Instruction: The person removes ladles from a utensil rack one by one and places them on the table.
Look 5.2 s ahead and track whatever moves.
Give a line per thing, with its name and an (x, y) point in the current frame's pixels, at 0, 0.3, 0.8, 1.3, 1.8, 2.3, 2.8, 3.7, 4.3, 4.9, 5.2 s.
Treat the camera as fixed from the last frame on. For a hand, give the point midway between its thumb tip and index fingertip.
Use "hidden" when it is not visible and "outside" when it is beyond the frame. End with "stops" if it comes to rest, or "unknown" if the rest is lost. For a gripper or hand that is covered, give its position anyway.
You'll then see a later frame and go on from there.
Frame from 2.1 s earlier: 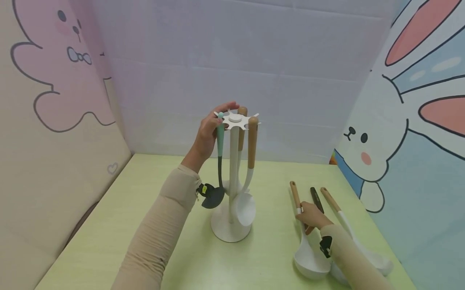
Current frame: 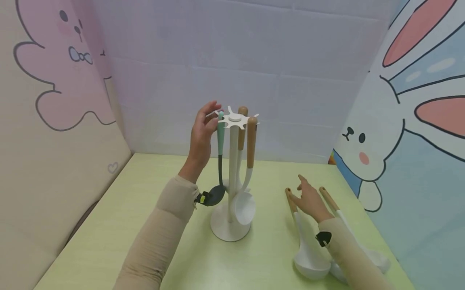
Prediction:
white ladle with wooden handle: (249, 173) (249, 173) (249, 174) (249, 173) (248, 174) (249, 173) (247, 171) (251, 172) (255, 176) (269, 174) (271, 179)
right hand: (293, 186) (272, 168) (245, 173) (244, 174) (244, 174) (245, 174) (243, 173) (246, 175) (252, 177) (264, 173) (268, 176)

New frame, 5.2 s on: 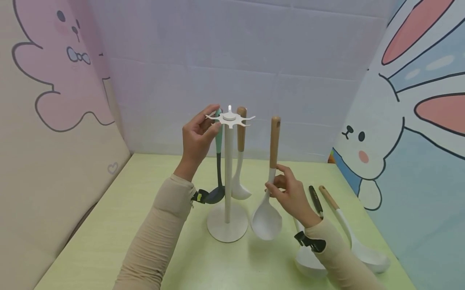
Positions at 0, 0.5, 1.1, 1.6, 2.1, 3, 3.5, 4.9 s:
white ladle with wooden handle: (271, 179) (275, 190) (274, 204) (274, 216) (271, 221) (269, 227) stops
white ladle with wooden handle: (240, 157) (240, 157) (240, 157) (240, 157) (240, 157) (241, 162) (239, 163) (237, 167)
white rotating utensil rack: (228, 173) (228, 173) (226, 174) (225, 174) (226, 174) (224, 175) (221, 175) (218, 175)
black ladle with mint handle: (219, 158) (219, 158) (219, 158) (219, 158) (219, 158) (217, 157) (216, 156) (214, 176)
right hand: (268, 176) (271, 183) (271, 196) (271, 205) (267, 211) (265, 218) stops

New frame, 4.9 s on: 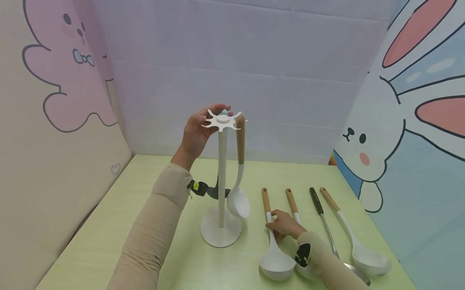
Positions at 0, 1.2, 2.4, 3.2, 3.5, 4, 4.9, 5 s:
white ladle with wooden handle: (240, 168) (239, 170) (239, 170) (236, 173) stops
black ladle with mint handle: (218, 177) (215, 189) (216, 187) (227, 157) stops
left hand: (215, 114) (208, 107) (217, 123) (214, 121) (212, 120) (209, 119) (189, 160) (192, 164)
right hand: (267, 222) (271, 212) (262, 198) (269, 193) (273, 188) (279, 176) (257, 123) (251, 118)

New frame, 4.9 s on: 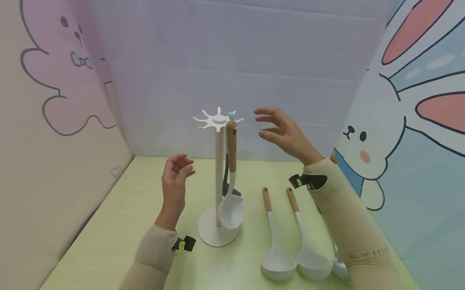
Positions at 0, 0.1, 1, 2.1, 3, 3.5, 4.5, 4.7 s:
white ladle with wooden handle: (232, 176) (232, 176) (232, 176) (230, 176) (227, 177) (223, 176) (220, 174) (220, 174)
white rotating utensil rack: (219, 175) (219, 175) (219, 175) (220, 173) (220, 166) (221, 167) (225, 165) (225, 166)
black ladle with mint handle: (227, 160) (227, 160) (227, 160) (227, 160) (234, 159) (236, 160) stops
left hand: (188, 161) (191, 165) (200, 180) (221, 172) (225, 169) (224, 169) (221, 167) (221, 167)
right hand: (256, 123) (249, 118) (217, 115) stops

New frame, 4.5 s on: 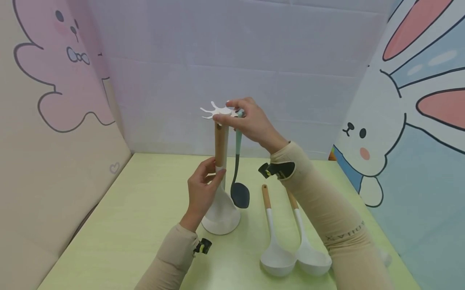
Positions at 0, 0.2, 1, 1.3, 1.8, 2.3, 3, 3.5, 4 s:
white ladle with wooden handle: (220, 172) (220, 171) (216, 171) (217, 170) (216, 170) (209, 173) (185, 182) (186, 200) (185, 210)
left hand: (221, 165) (221, 164) (217, 163) (217, 162) (218, 162) (210, 165) (186, 168) (187, 182) (188, 192)
right hand: (220, 113) (219, 113) (227, 110) stops

